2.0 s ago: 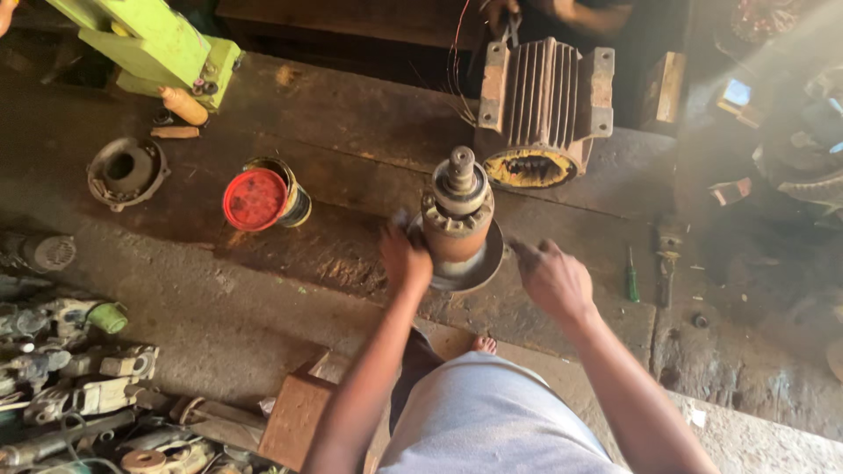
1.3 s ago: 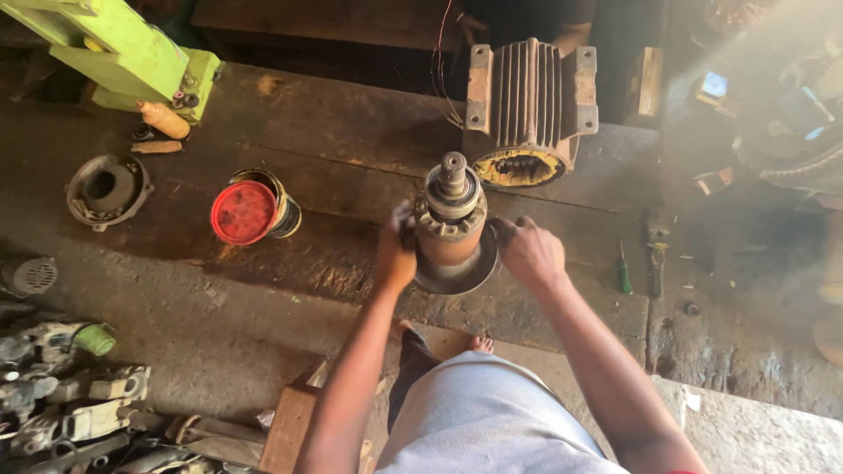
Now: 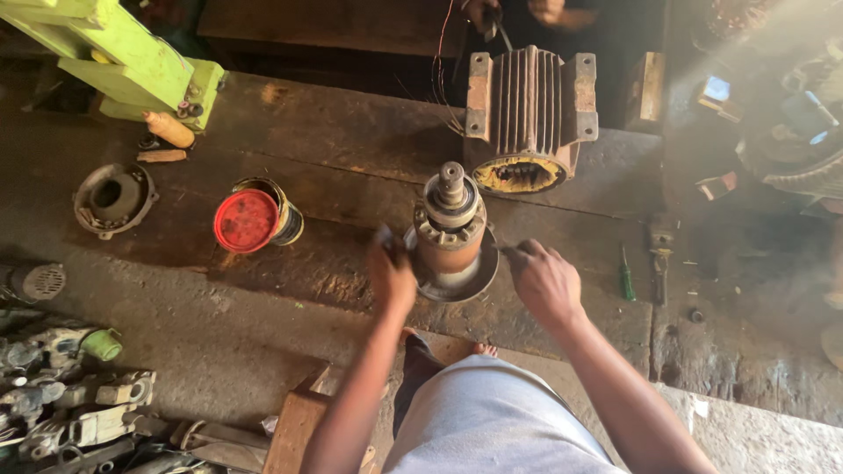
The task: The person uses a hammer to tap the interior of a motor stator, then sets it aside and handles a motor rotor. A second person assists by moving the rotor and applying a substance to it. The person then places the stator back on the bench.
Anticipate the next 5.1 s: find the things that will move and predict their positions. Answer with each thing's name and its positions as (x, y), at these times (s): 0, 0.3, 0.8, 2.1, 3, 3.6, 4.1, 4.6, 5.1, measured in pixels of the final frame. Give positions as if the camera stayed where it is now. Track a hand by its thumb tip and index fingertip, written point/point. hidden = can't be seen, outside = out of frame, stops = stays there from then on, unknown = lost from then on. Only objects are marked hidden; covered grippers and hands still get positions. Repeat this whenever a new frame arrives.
left hand: (398, 241)/(386, 229) (372, 212)/(353, 203) (474, 308)/(469, 292) (365, 260)/(361, 241) (339, 230)/(321, 220) (361, 245)/(353, 225) (457, 313)/(456, 296) (346, 232)/(326, 214) (407, 245)/(401, 231)

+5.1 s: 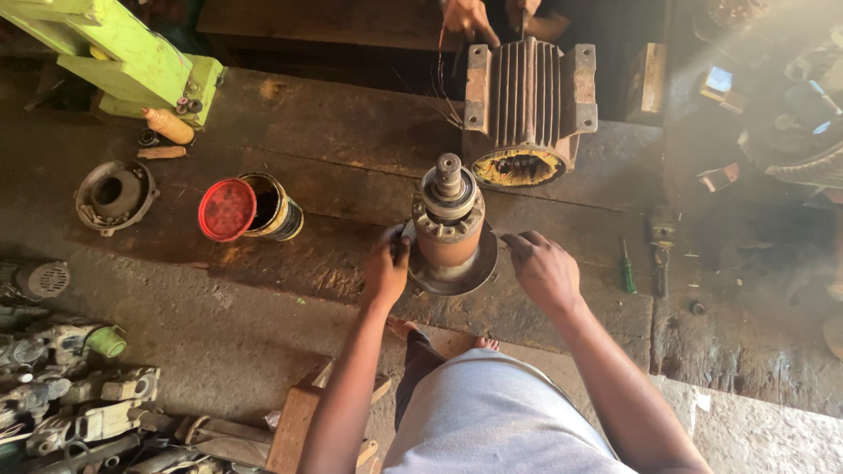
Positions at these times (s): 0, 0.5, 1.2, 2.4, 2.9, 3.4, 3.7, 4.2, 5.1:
thin flat metal scraper blade: (499, 237) (502, 237) (501, 246) (496, 259) (513, 237) (508, 232) (524, 245) (523, 251) (510, 267)
left hand: (406, 240)/(399, 226) (405, 240)/(404, 209) (326, 294)/(341, 282) (399, 283)/(401, 274) (397, 280)/(399, 269) (390, 282)/(393, 273) (386, 283)/(388, 273) (388, 277)/(390, 268) (418, 239)/(414, 215)
right hand: (511, 246)/(505, 236) (517, 251)/(509, 241) (515, 258)/(507, 248) (514, 280)/(502, 263) (507, 253)/(514, 225) (514, 247)/(511, 227) (525, 246)/(524, 233) (524, 268)/(515, 252) (514, 263)/(512, 248)

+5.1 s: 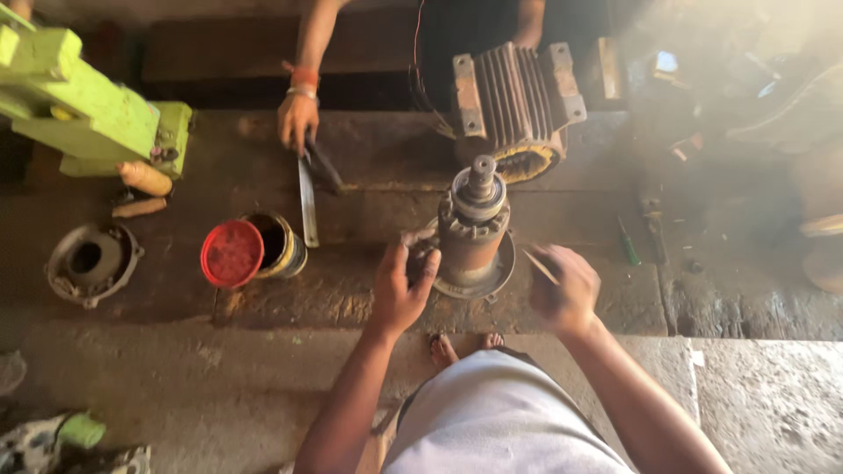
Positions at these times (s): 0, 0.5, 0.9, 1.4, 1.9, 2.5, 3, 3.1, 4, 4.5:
motor rotor with shaft and bearing: (473, 224) (481, 224) (479, 223) (474, 225) (460, 235) (460, 235) (460, 235) (460, 235) (464, 239) (376, 246)
round metal rotor end shield: (469, 266) (469, 266) (469, 266) (469, 266) (469, 266) (447, 274) (445, 268) (451, 274) (467, 271) (394, 277)
thin flat metal scraper blade: (540, 266) (545, 262) (572, 269) (571, 269) (577, 280) (647, 258) (664, 269) stops
left hand: (438, 255)/(428, 232) (503, 223)/(473, 152) (497, 228)/(485, 162) (490, 223)/(457, 158) (438, 235)/(422, 204) (402, 258)/(401, 242) (427, 277)/(381, 275) (433, 273)/(378, 257) (486, 233)/(473, 187) (397, 237)/(377, 198)
right hand: (537, 262)/(536, 248) (539, 283)/(541, 265) (566, 291)/(566, 277) (565, 296)/(567, 283) (575, 294)/(573, 281) (633, 266)/(631, 258) (572, 278)/(570, 260) (539, 281)/(535, 264) (466, 302)/(450, 307) (404, 310)/(388, 316)

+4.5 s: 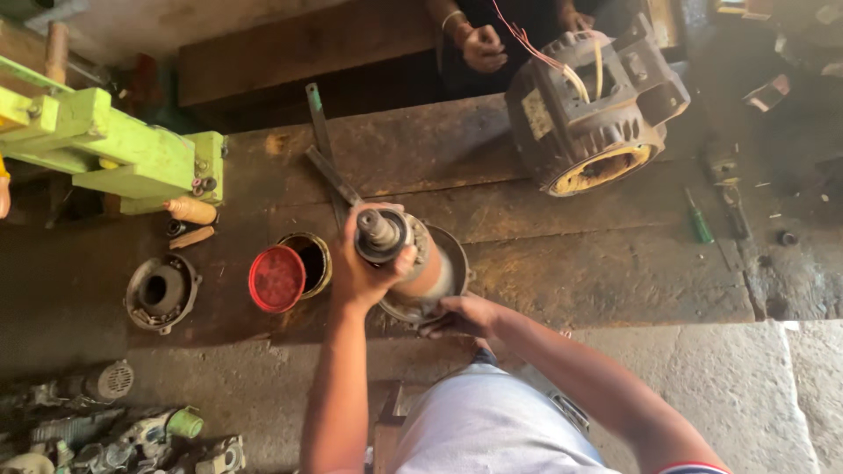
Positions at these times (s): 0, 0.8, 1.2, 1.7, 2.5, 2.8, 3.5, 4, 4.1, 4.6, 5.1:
motor rotor with shaft and bearing: (399, 254) (359, 258) (344, 245) (351, 242) (361, 249) stops
round metal rotor end shield: (423, 279) (382, 282) (375, 268) (380, 268) (389, 271) stops
finned motor stator housing: (590, 115) (590, 115) (590, 115) (590, 115) (600, 213) (597, 195) (551, 141) (549, 132) (549, 123) (622, 142) (542, 238)
thin flat metal scraper blade: (718, 240) hidden hidden (700, 226) (694, 172) (712, 147) (663, 48) (640, 52) (648, 44) (771, 141) (646, 209)
left hand: (413, 247)/(389, 211) (383, 249)/(339, 203) (350, 231)/(274, 211) (344, 244)/(282, 231) (557, 179)/(520, 156) (508, 147)/(507, 134) (486, 95)/(480, 104) (538, 61)/(513, 75) (539, 64)/(514, 78) (573, 167)/(563, 144) (521, 292)/(502, 265)
right hand: (439, 308)/(425, 315) (472, 292)/(469, 269) (610, 267)/(615, 249) (655, 241)/(647, 231) (637, 180)/(638, 167) (617, 175)/(620, 165) (577, 126)/(590, 119) (563, 114)/(573, 120) (564, 118)/(573, 119) (611, 225)/(632, 198) (575, 250)/(582, 221)

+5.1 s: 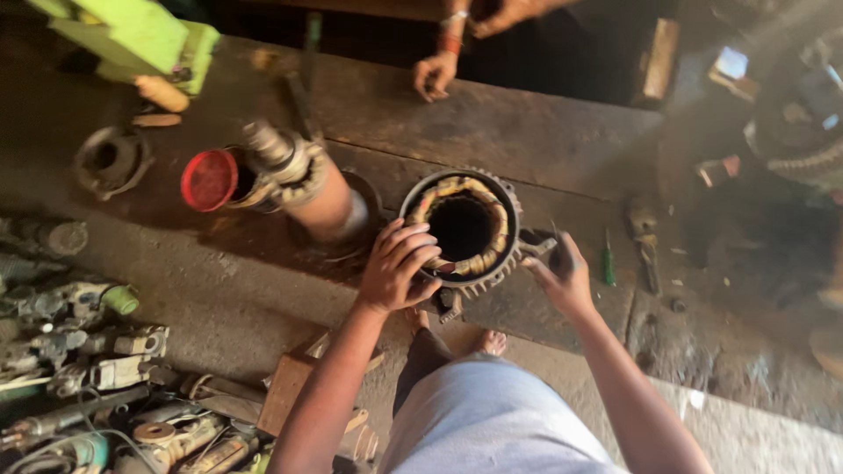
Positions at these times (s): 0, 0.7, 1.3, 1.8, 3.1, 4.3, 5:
finned motor stator housing: (461, 232) (453, 242) (444, 234) (434, 226) (439, 220) (461, 237) (461, 237)
thin flat metal scraper blade: (555, 233) (551, 265) (511, 241) (511, 248) (517, 202) (522, 200) (528, 225)
left hand: (446, 280)/(437, 250) (484, 287)/(463, 246) (482, 287)/(464, 240) (475, 284)/(461, 239) (471, 290)/(460, 246) (489, 297)/(464, 250) (470, 301)/(387, 240)
right hand: (524, 259)/(542, 234) (553, 284)/(564, 252) (512, 280)/(514, 251) (509, 282)/(514, 252) (520, 250)/(514, 221) (538, 225)/(519, 202) (545, 255)/(535, 231)

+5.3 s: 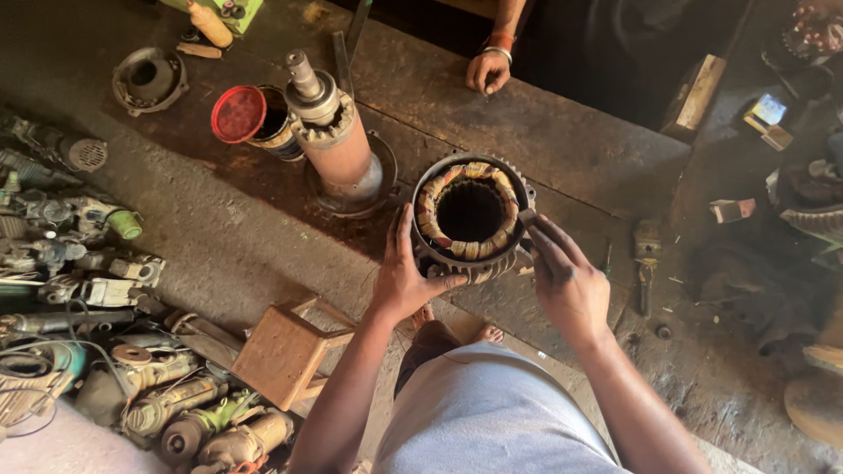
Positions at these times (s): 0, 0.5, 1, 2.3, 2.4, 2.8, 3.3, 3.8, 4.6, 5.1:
finned motor stator housing: (470, 215) (462, 215) (462, 215) (467, 213) (466, 213) (468, 212) (466, 212) (463, 209) (441, 191) (438, 190)
thin flat metal scraper blade: (528, 219) (530, 214) (519, 212) (532, 190) (526, 176) (506, 156) (533, 184) (521, 238) (498, 239) (506, 229)
left hand: (465, 284)/(404, 203) (359, 283)/(353, 253) (437, 275)/(425, 253) (487, 276)/(475, 235) (487, 277)/(473, 235) (486, 275)/(473, 236) (486, 270)/(475, 232) (469, 266)/(456, 220) (458, 251)/(456, 211) (459, 252)/(455, 216)
right hand: (538, 251)/(534, 225) (534, 245)/(531, 221) (530, 244)/(527, 221) (540, 211)/(530, 188) (546, 209)/(528, 186) (532, 178)/(513, 165) (552, 202)/(530, 180) (537, 268)/(529, 234) (485, 289)/(497, 251) (484, 283)/(501, 244)

